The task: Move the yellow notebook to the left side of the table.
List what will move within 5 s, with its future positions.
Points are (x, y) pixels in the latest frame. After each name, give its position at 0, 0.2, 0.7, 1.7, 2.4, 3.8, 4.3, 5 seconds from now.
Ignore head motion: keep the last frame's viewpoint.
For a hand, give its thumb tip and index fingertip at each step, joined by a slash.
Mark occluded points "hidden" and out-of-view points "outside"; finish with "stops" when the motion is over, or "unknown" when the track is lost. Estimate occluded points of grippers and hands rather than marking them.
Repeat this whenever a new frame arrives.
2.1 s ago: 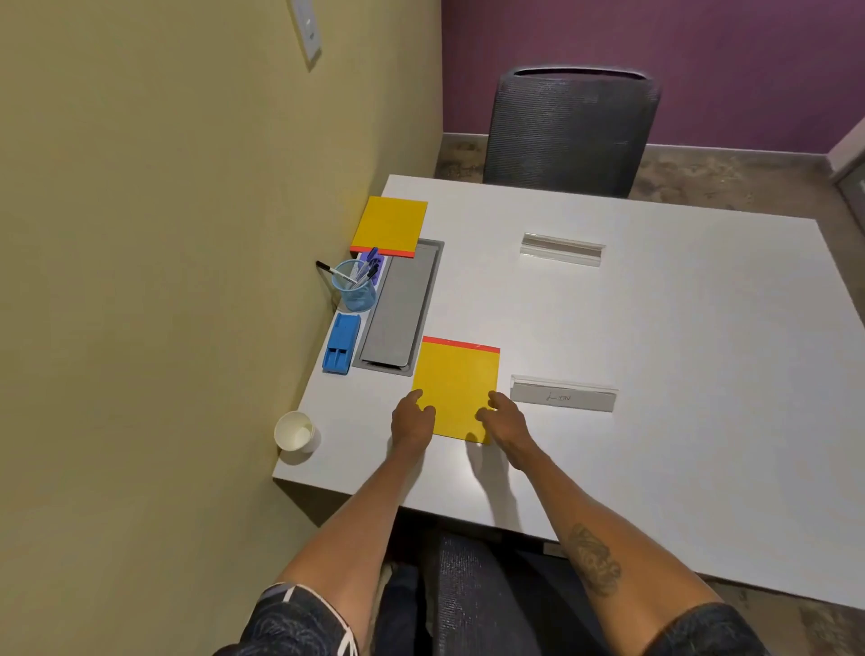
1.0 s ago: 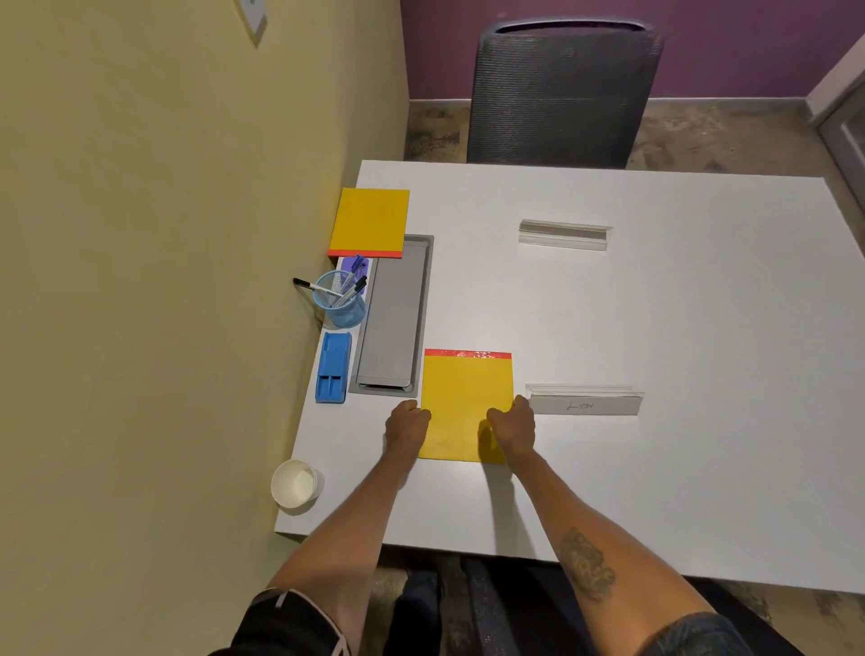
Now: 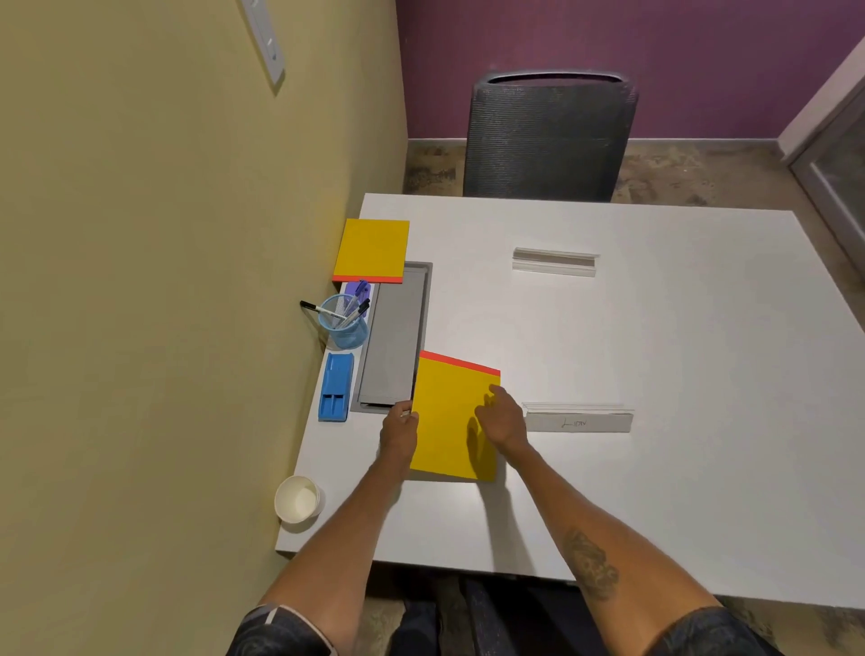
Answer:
yellow notebook with red spine: (456, 415) (456, 416) (462, 431) (471, 340) (453, 293) (382, 239) (380, 243) (378, 251)
left hand: (412, 414)/(411, 405) (416, 409)/(417, 398) (419, 404)/(423, 398) (436, 364)/(432, 368) (418, 315)/(411, 301) (331, 258)/(342, 238) (339, 254)/(352, 238) (344, 216)/(353, 247)
right hand: (479, 409)/(490, 389) (476, 378)/(487, 362) (488, 372)/(485, 381) (514, 365)/(511, 357) (503, 320)/(500, 315) (411, 265)/(415, 253) (407, 266)/(409, 254) (404, 271)/(402, 263)

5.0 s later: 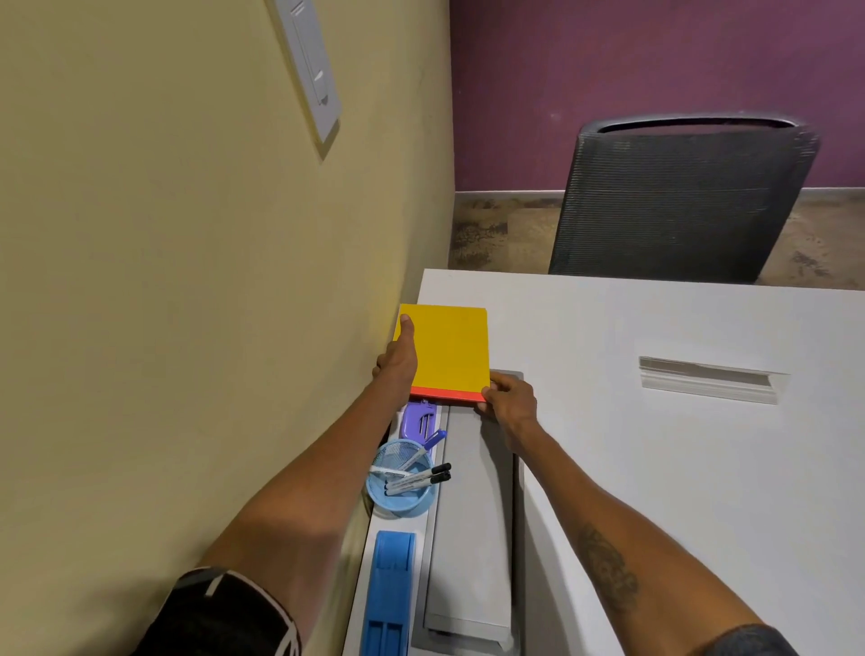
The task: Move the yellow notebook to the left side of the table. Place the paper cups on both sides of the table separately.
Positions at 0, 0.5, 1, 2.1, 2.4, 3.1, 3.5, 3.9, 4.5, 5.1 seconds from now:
left hand: (406, 314)/(411, 346) (413, 331)/(421, 361) (412, 350)/(416, 380) (483, 404)/(461, 391) (549, 470)/(516, 438) outside outside outside outside outside
right hand: (488, 391)/(484, 377) (484, 390)/(484, 378) (483, 406)/(477, 409) (570, 445)/(571, 401) (660, 491)/(654, 428) outside/(806, 636) outside outside outside outside

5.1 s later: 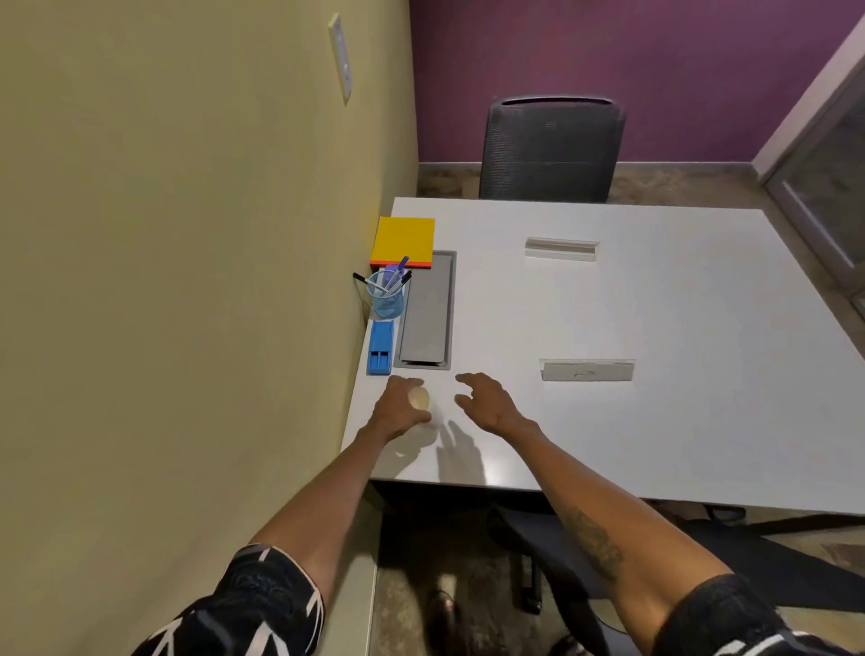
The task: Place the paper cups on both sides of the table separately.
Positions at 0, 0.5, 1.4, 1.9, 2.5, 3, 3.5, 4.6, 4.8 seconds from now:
white paper cup: (419, 398) (564, 390) (862, 443) outside outside outside outside (762, 269) (751, 277)
white paper cup: (419, 402) (561, 404) (840, 446) outside outside outside outside (756, 324) (754, 333)
left hand: (432, 417)/(420, 383) (592, 411)/(576, 358) outside outside outside outside outside (798, 295)/(762, 316) (790, 300)/(761, 328)
right hand: (458, 395)/(461, 378) (587, 388)/(589, 387) outside outside outside outside outside (800, 271)/(761, 255) (784, 279)/(756, 265)

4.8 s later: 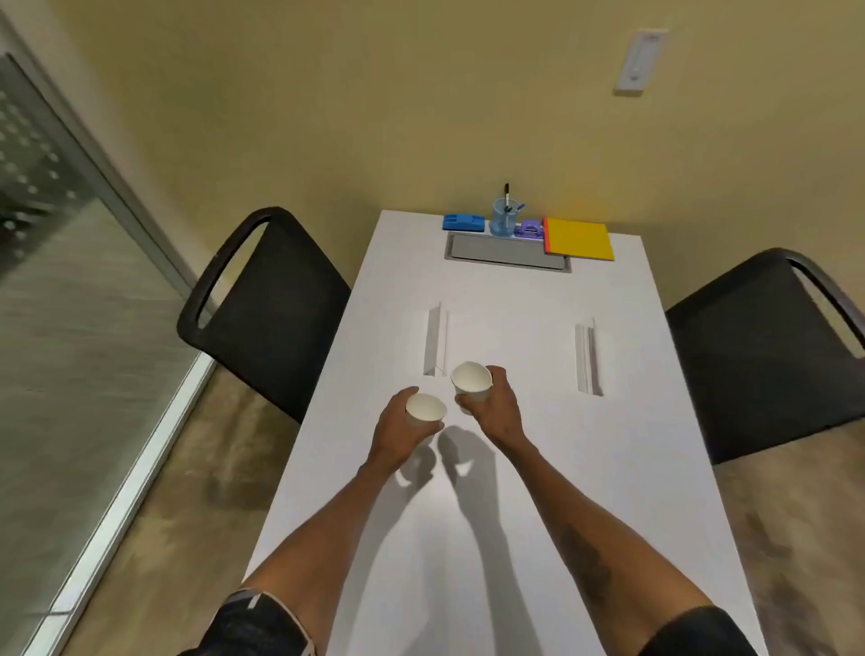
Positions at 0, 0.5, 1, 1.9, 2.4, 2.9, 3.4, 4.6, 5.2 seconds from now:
white paper cup: (472, 384) (458, 380) (437, 383) (429, 394) stops
white paper cup: (424, 413) (417, 407) (398, 395) (393, 399) (404, 396) (478, 395) (598, 408) (623, 409) (609, 411)
left hand: (444, 423)/(417, 389) (435, 413)/(402, 386) (413, 406)/(388, 376) (406, 410)/(386, 380) (421, 408)/(397, 376) (495, 409)/(470, 371) (617, 427)/(589, 384) (573, 440)/(564, 424) (564, 441)/(557, 425)
right hand: (459, 399)/(479, 376) (451, 394)/(460, 376) (431, 390)/(441, 375) (419, 400)/(433, 386) (436, 406)/(454, 379) (486, 421)/(494, 380) (592, 430)/(597, 397) (617, 419)/(626, 398) (606, 420)/(617, 397)

